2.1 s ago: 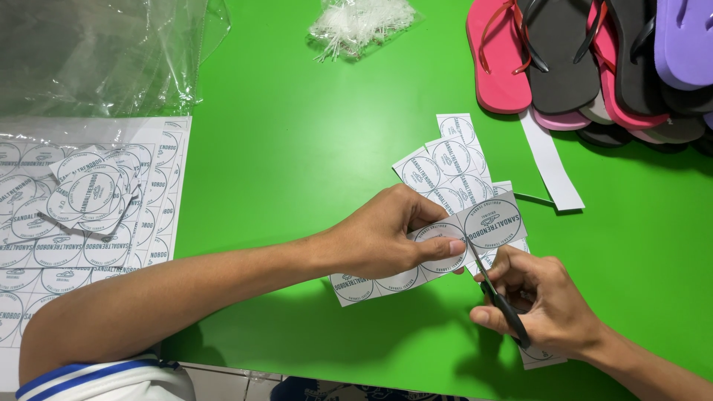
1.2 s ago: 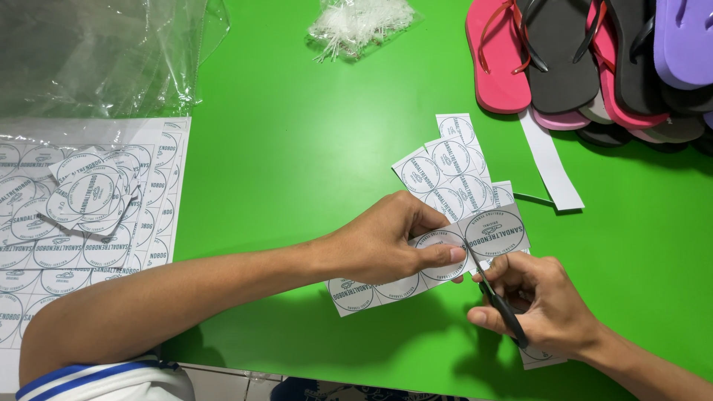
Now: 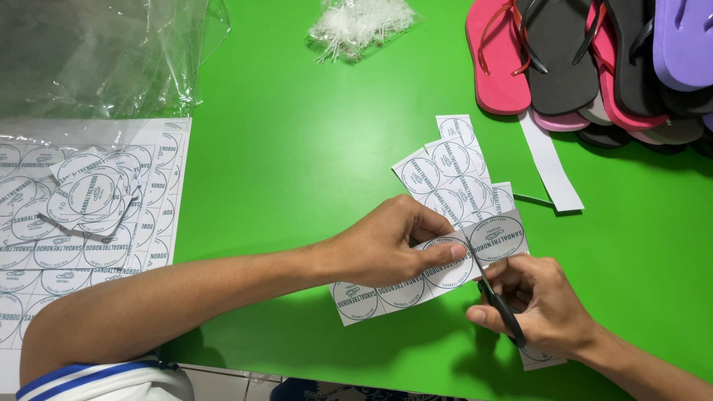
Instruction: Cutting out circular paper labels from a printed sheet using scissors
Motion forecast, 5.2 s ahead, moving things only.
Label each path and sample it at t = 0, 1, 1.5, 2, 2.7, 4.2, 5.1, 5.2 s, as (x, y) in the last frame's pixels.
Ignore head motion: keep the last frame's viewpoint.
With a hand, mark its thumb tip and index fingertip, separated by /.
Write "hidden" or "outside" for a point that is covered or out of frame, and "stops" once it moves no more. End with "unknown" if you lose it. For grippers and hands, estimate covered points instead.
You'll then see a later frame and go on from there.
black-handled scissors: (491, 293) (488, 292) (488, 293) (487, 291) (507, 273) (450, 264) (464, 208) (485, 205)
strip of printed paper labels: (430, 267) (431, 269) (431, 271) (432, 272) (409, 295) (405, 133) (404, 130) (408, 137)
square paper label with round logo: hidden hidden hidden hidden hidden (435, 236) (379, 273) (379, 273)
left hand: (465, 252)/(456, 271) (466, 246)/(458, 266) (467, 249)/(461, 268) (465, 250)/(451, 270) (473, 267)/(456, 282) (416, 119)/(417, 123) (410, 116)/(418, 116) (414, 125)/(420, 128)
right hand: (471, 315)/(487, 292) (467, 311)/(485, 292) (464, 311)/(489, 301) (463, 309)/(486, 297) (477, 287)/(498, 250) (460, 256)/(449, 243) (446, 224)/(465, 196) (455, 217)/(482, 189)

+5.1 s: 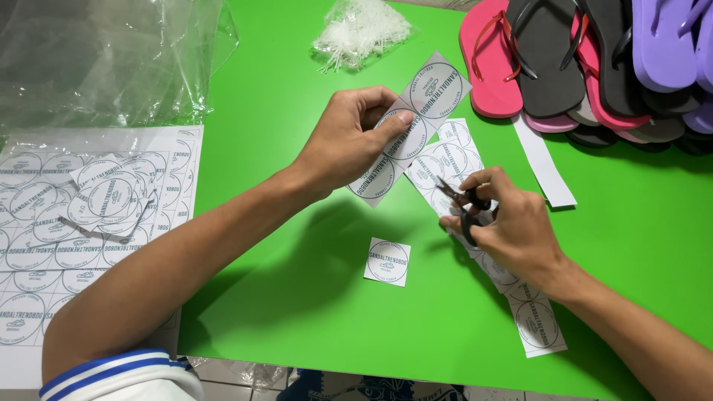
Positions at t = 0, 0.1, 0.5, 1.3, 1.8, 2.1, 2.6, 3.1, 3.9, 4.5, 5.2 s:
black-handled scissors: (465, 204) (484, 200) (490, 249) (480, 260) (478, 260) stops
strip of printed paper labels: (408, 130) (411, 137) (430, 195) (432, 215) (430, 216) (429, 216) (426, 219) (424, 219) (427, 221) stops
left hand: (413, 117)/(420, 117) (416, 125)/(422, 128) (439, 184)/(441, 187) (453, 218)/(435, 225) (452, 220)/(446, 225) (450, 219)/(445, 224) (449, 216)/(418, 227) (447, 217)/(438, 227) (448, 213)/(412, 224) (448, 214)/(422, 230) (448, 220)/(440, 233)
right hand: (447, 220)/(464, 192) (456, 212)/(480, 185) (463, 267)/(475, 232) (457, 280)/(468, 251) (458, 279)/(465, 251) (458, 279)/(467, 253) (455, 281)/(474, 256) (455, 282)/(474, 259) (457, 281)/(470, 256) (457, 281)/(477, 257) (454, 280)/(466, 257)

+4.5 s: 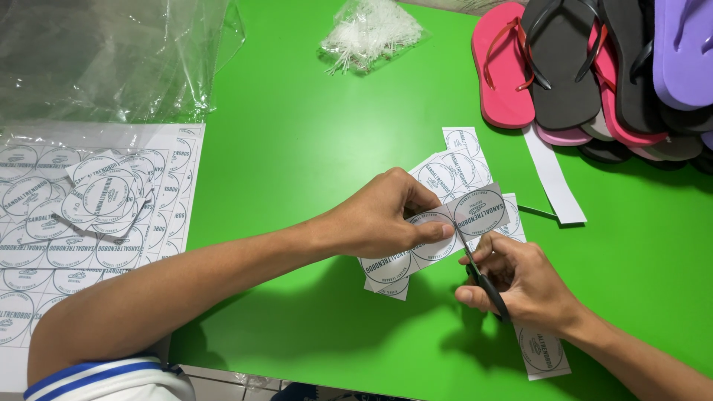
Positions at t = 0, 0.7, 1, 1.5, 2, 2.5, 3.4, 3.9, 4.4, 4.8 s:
black-handled scissors: (478, 273) (477, 274) (479, 270) (480, 273) (479, 274) (478, 274) (478, 273) (478, 272) (489, 260) (534, 224)
strip of printed paper labels: (431, 236) (432, 242) (435, 237) (437, 241) (437, 246) (437, 249) (438, 252) (437, 253) (421, 254) (454, 223)
left hand: (454, 230)/(426, 246) (454, 237)/(445, 249) (457, 227)/(442, 242) (457, 230)/(447, 245) (456, 234)/(440, 252) (456, 238)/(442, 253) (455, 239)/(440, 256) (456, 241)/(437, 257) (449, 232)/(452, 237) (449, 238)/(446, 233)
right hand: (459, 296)/(480, 272) (456, 295)/(469, 272) (459, 291)/(473, 266) (459, 293)/(474, 269) (457, 291)/(473, 272) (458, 292)/(473, 270) (456, 291)/(471, 269) (456, 291)/(473, 268) (462, 279)/(472, 245) (493, 234)/(521, 217)

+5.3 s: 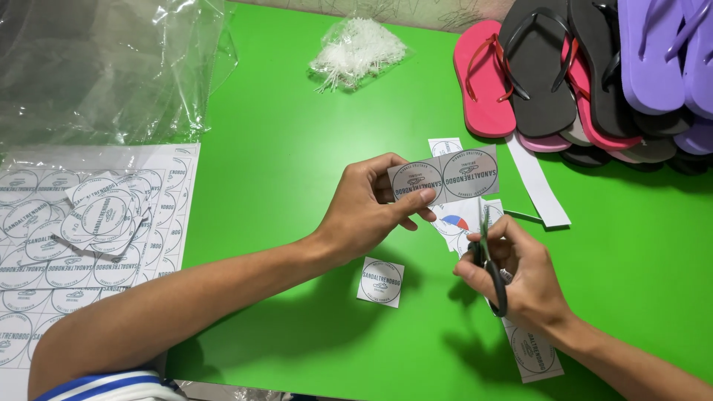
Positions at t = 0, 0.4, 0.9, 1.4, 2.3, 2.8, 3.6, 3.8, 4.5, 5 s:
black-handled scissors: (487, 258) (470, 275) (471, 280) (472, 279) (469, 276) stops
strip of printed paper labels: (443, 178) (462, 219) (461, 220) (460, 220) (460, 217) (461, 215) (458, 214) (454, 216) (455, 226) (458, 233)
left hand: (436, 196)/(423, 187) (454, 235)/(437, 222) (454, 240)/(438, 230) (455, 242)/(437, 230) (453, 238)/(437, 226) (455, 237)/(442, 225) (453, 236)/(442, 224) (450, 223)/(442, 223) (448, 225)/(448, 230) (452, 234)/(451, 238)
right hand: (457, 271)/(479, 252) (445, 291)/(451, 260) (447, 292)/(457, 268) (450, 293)/(456, 265) (447, 291)/(456, 266) (447, 291)/(462, 270) (447, 290)/(471, 273) (445, 291)/(462, 271) (448, 293)/(456, 264) (447, 292)/(462, 270)

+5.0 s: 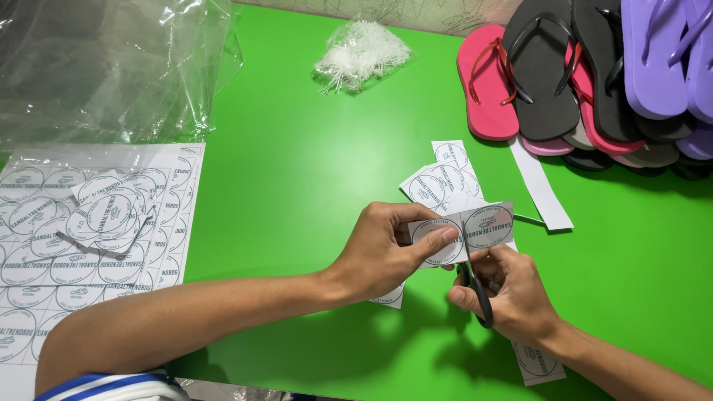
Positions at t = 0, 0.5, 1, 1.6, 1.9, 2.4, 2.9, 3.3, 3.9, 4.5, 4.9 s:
black-handled scissors: (470, 273) (470, 273) (469, 273) (471, 272) (470, 271) (469, 270) (495, 236) (457, 209) (451, 225) (482, 206) (482, 204)
strip of printed paper labels: (461, 234) (460, 235) (460, 239) (459, 240) (459, 239) (437, 246) (427, 223) (385, 290) (387, 290) hidden hidden
square paper label with round logo: (460, 204) (460, 204) (460, 204) (460, 204) (460, 204) (460, 204) (460, 204) (460, 204) (460, 204) (459, 231) (461, 224)
square paper label with round logo: hidden hidden hidden hidden hidden (474, 218) (465, 221) (435, 215) (429, 226) (397, 286) (392, 289)
left hand: (455, 235)/(454, 239) (455, 235)/(455, 239) (454, 238)/(455, 242) (454, 239)/(451, 244) (453, 239)/(454, 241) (453, 238)/(451, 245) (428, 213)/(440, 209) (390, 279)/(397, 270) (414, 235)/(417, 218) (371, 327)/(372, 290) (370, 250)/(386, 237)
right hand: (449, 293)/(464, 271) (450, 294)/(465, 269) (450, 292)/(464, 266) (450, 290)/(457, 254) (449, 291)/(457, 259) (448, 286)/(474, 273) (464, 240)/(489, 215) (444, 227)/(460, 193) (430, 235)/(453, 203) (457, 232)/(483, 191) (458, 234)/(484, 190)

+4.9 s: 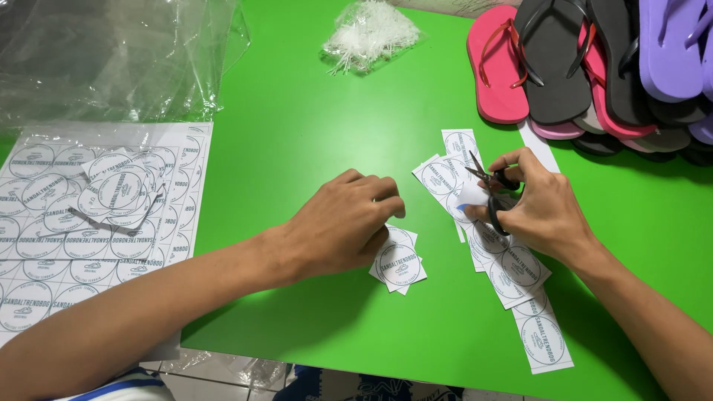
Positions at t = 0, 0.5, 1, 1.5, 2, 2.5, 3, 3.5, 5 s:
black-handled scissors: (491, 185) (496, 188) (496, 232) (513, 202) (500, 196) (522, 195) (536, 191) (549, 188) (522, 261)
square paper label with round logo: (471, 203) (474, 198) (407, 234) (400, 261) (308, 204) (290, 200) stops
long strip of four printed labels: (481, 226) (481, 226) (481, 226) (481, 226) (484, 224) (485, 223) (469, 224) (432, 177) (420, 224)
left hand: (379, 228)/(395, 215) (409, 211)/(423, 196) (428, 226)/(425, 223) (403, 305)/(426, 272) (301, 235)/(330, 201) (383, 224)/(387, 155) (477, 257)/(482, 246) (400, 163)/(429, 176) (491, 205)/(456, 212)
right hand: (466, 215)/(493, 171) (471, 212)/(499, 169) (453, 261)/(498, 204) (477, 211)/(517, 170) (478, 232)/(505, 190) (496, 218)/(515, 187) (495, 219)/(515, 184) (503, 210)/(529, 180) (495, 275)/(511, 253)

